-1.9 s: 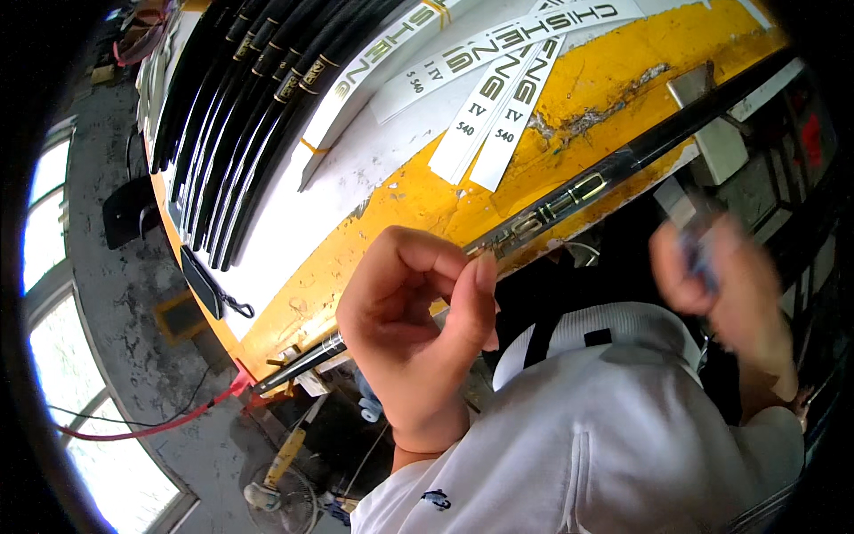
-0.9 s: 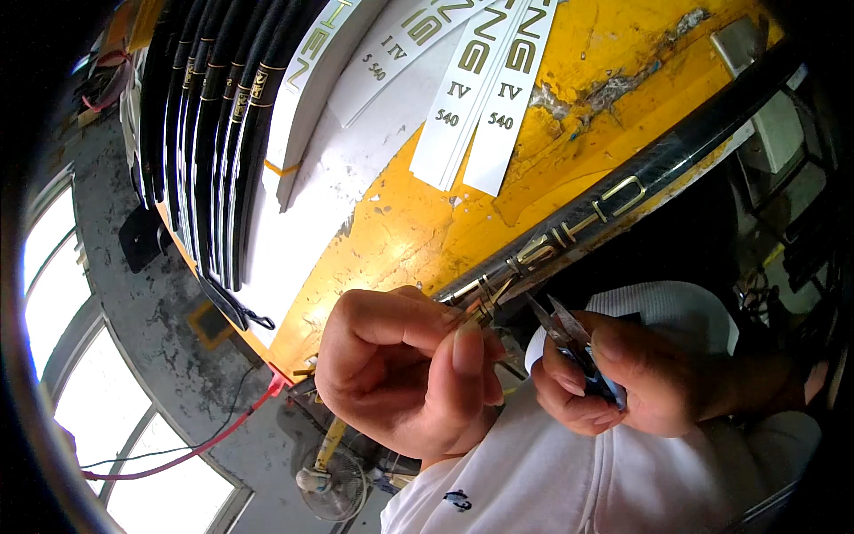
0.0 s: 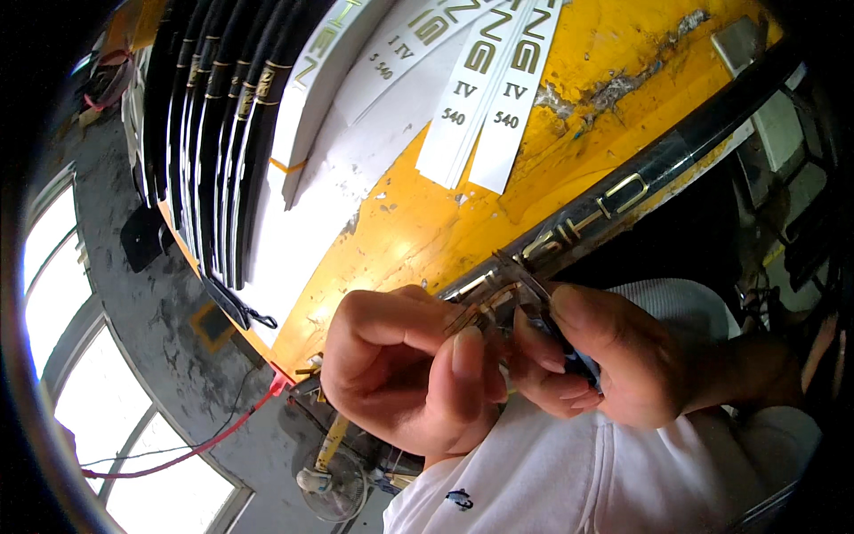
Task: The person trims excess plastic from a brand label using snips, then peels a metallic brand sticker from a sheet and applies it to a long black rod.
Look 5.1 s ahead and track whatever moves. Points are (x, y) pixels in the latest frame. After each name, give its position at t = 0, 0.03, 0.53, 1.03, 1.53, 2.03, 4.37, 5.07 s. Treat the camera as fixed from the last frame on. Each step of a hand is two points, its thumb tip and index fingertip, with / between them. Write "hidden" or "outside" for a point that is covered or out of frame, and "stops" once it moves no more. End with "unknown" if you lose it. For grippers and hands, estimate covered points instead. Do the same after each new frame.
blue-handled thread snips: (544, 315) (550, 316) (613, 368) (572, 468) (727, 379) (736, 318) hidden hidden
long black rod with gold lettering: (494, 274) (494, 274) (494, 274) (494, 274) (494, 274) (490, 308) (740, 493) (733, 506)
small clear sticker piece with gold letter: (483, 307) (488, 304) (454, 472) (507, 485) (592, 360) (571, 345) hidden hidden
left hand: (453, 350)/(434, 344) (452, 355)/(434, 345) (450, 505)/(432, 471) (511, 499)/(489, 486) (454, 343)/(383, 334) (461, 318)/(420, 295) outside/(743, 465) outside/(740, 476)
right hand: (583, 281)/(559, 374) (582, 285)/(561, 376) (631, 375)/(593, 382) (531, 499)/(541, 469) (618, 377)/(640, 366) (614, 350)/(635, 315) unknown

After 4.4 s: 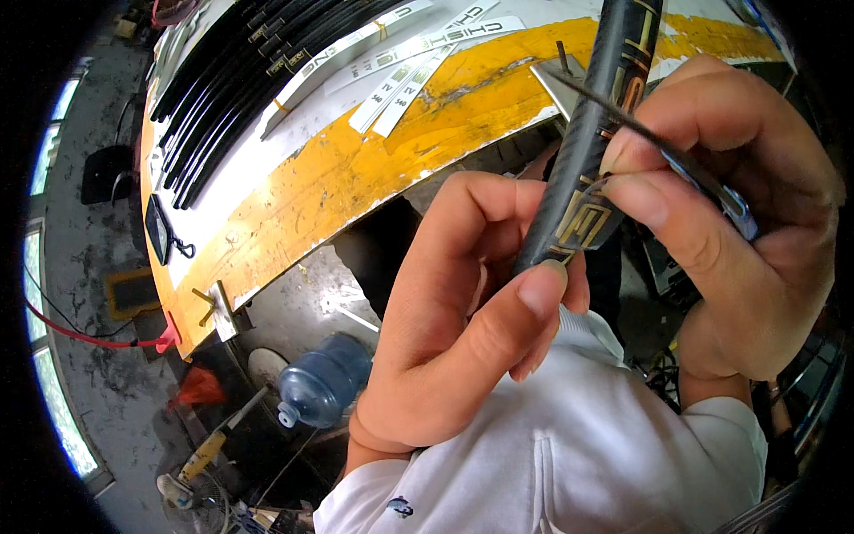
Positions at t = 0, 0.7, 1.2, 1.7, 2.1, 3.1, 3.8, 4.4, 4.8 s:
blue-handled thread snips: hidden hidden (670, 210) (673, 219) (672, 240) (701, 303) (695, 330) (686, 320) (687, 297)
long black rod with gold lettering: (560, 214) (560, 222) (586, 246) (596, 273) (608, 302) (649, 360) (614, 422) (609, 419) (608, 416)
small clear sticker piece with gold letter: hidden hidden (586, 245) (592, 259) (590, 278) (609, 295) (603, 363) (603, 352) (603, 335)
left hand: (550, 269)/(546, 196) (546, 268)/(541, 192) (554, 299)/(541, 192) (549, 317)/(551, 202) (548, 320)/(548, 207) (556, 338)/(561, 281) (548, 367)/(577, 262) (545, 366)/(570, 275) (551, 370)/(572, 280)

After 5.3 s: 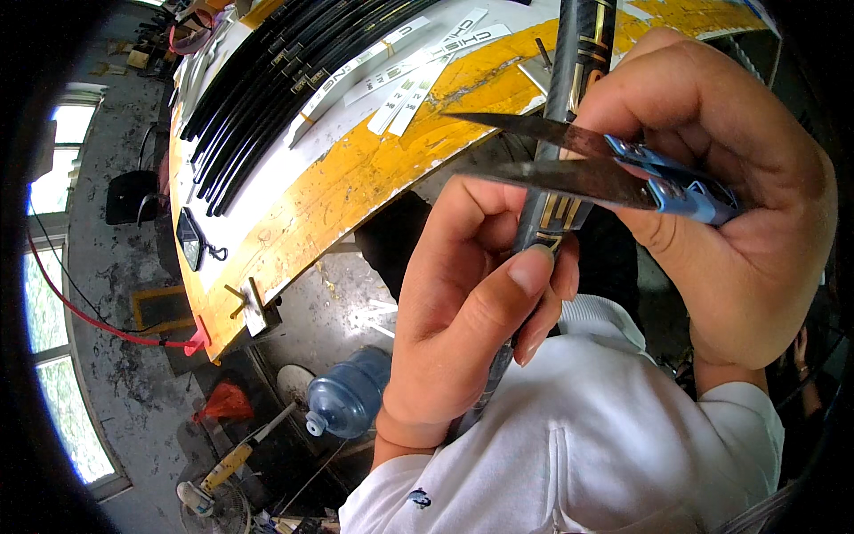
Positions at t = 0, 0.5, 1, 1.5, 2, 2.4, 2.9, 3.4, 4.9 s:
blue-handled thread snips: (624, 171) (627, 176) (627, 202) (644, 224) (642, 237) (763, 284) (663, 210) (664, 199) (647, 236)
long black rod with gold lettering: (547, 210) (546, 217) (551, 194) (556, 230) (559, 182) (553, 208) (559, 226) stops
small clear sticker piece with gold letter: (563, 211) (561, 220) (567, 223) (574, 227) (605, 247) (628, 264) (576, 227) (581, 232) (577, 234)
left hand: (526, 259)/(544, 183) (543, 262)/(541, 196) (539, 248)/(562, 192) (560, 270)/(549, 213) (559, 266)/(546, 222) (545, 244)/(541, 211) (522, 261)/(556, 217) (548, 272)/(559, 211) (549, 262)/(554, 220)
right hand: (598, 198)/(609, 138) (601, 208)/(607, 150) (606, 213)/(615, 159) (604, 210)/(609, 165) (577, 211)/(602, 152) (659, 230)/(680, 189) (608, 221)/(627, 164) (608, 205)/(631, 155) (627, 194)/(612, 158)

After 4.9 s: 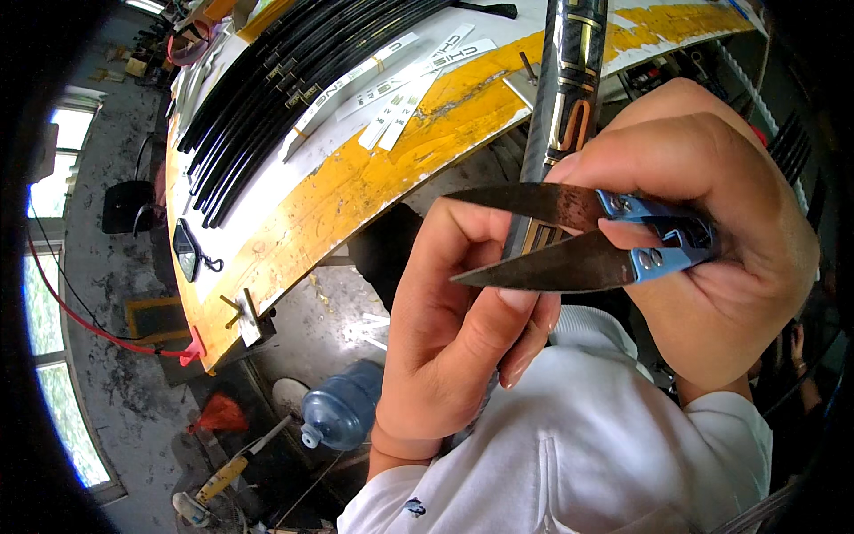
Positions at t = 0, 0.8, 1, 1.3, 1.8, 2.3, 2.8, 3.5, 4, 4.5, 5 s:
blue-handled thread snips: (614, 236) (679, 281) (698, 286) (637, 234) (621, 215) (632, 213) (629, 189) (613, 186) (617, 254) (607, 262) (613, 270)
long black rod with gold lettering: (530, 235) (526, 243) (529, 244) (528, 254) (530, 251) (531, 257) (535, 248) (529, 246) (524, 251) (521, 261) (524, 267)
small clear sticker piece with gold letter: (544, 238) (561, 253) (574, 268) (544, 257) (545, 254) (549, 262) (547, 256) (540, 256) (534, 260) (534, 267) (538, 274)
left hand: (519, 265)/(528, 227) (514, 276)/(514, 241) (517, 283)/(518, 243) (529, 317)/(534, 241) (509, 306)/(533, 225) (513, 312)/(533, 224) (517, 315)/(530, 220) (510, 278)/(528, 220) (515, 294)/(516, 250) (509, 292)/(521, 247) (516, 301)/(525, 244)
right hand: (596, 198)/(573, 163) (602, 225)/(623, 176) (613, 235)/(641, 183) (567, 241)/(599, 181) (577, 237)/(598, 172) (588, 228)/(598, 180) (587, 216)/(590, 160) (577, 221)/(574, 181) (590, 225)/(580, 184) (569, 227)/(566, 187) (571, 226)/(560, 182)

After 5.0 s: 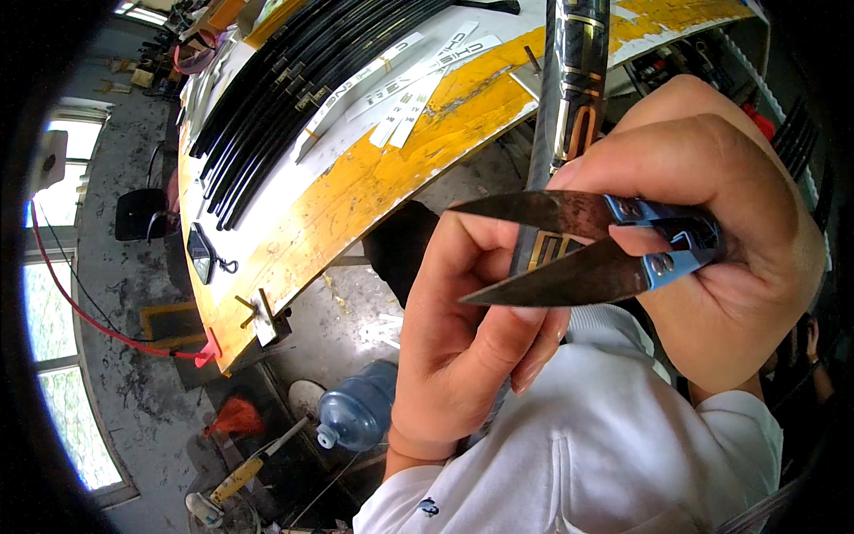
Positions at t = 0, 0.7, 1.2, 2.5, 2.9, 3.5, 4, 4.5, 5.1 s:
blue-handled thread snips: (624, 243) (670, 184) (627, 180) (650, 205) (650, 203) (714, 214) (679, 326) (664, 350) (667, 354)
long black rod with gold lettering: (536, 248) (546, 228) (534, 221) (548, 218) (551, 219) (551, 213) (545, 224) (557, 222) (565, 222)
small clear sticker piece with gold letter: (550, 250) (557, 225) (540, 218) (554, 216) (557, 218) (562, 205) (559, 219) (552, 252) (548, 277)
left hand: (529, 280)/(537, 227) (558, 300)/(532, 232) (550, 292)/(524, 226) (562, 304)/(536, 214) (569, 280)/(528, 201) (551, 293)/(539, 213) (473, 254)/(547, 217) (471, 247)/(547, 226) (473, 244)/(552, 220)
right hand: (580, 202)/(567, 157) (556, 259)/(547, 144) (528, 239)/(513, 175) (558, 256)/(527, 182) (566, 254)/(538, 193) (577, 198)/(601, 161) (560, 278)/(574, 218) (554, 308)/(568, 244) (568, 302)/(572, 273)

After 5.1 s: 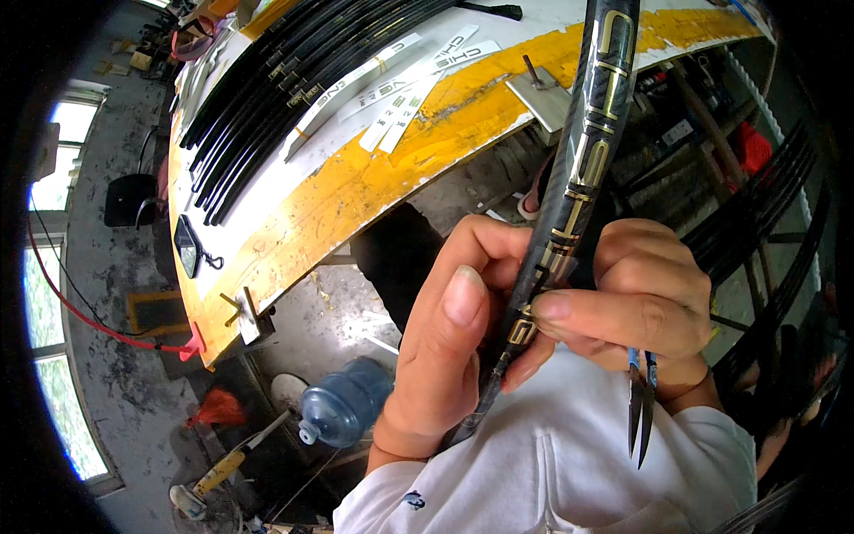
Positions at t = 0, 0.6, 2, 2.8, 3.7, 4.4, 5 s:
blue-handled thread snips: (642, 390) (596, 439) (663, 148) (597, 246) (719, 84) (699, 179) (720, 179)
long black rod with gold lettering: (550, 259) (536, 244) (529, 221) (576, 194) (586, 210) (583, 265) (585, 275)
small clear sticker piece with gold letter: (528, 307) (505, 377) hidden hidden hidden hidden hidden
left hand: (453, 285)/(537, 250) (395, 248)/(532, 235) (517, 322)/(527, 286) (539, 334)/(521, 299) (528, 370)/(522, 344) (573, 337)/(588, 297) (570, 348)/(590, 312)
right hand: (548, 330)/(553, 307) (547, 386)/(542, 375) (643, 144)/(621, 161) (510, 276)/(532, 218) (697, 29)/(614, 19) (678, 167)/(580, 120) (713, 196)/(636, 115)

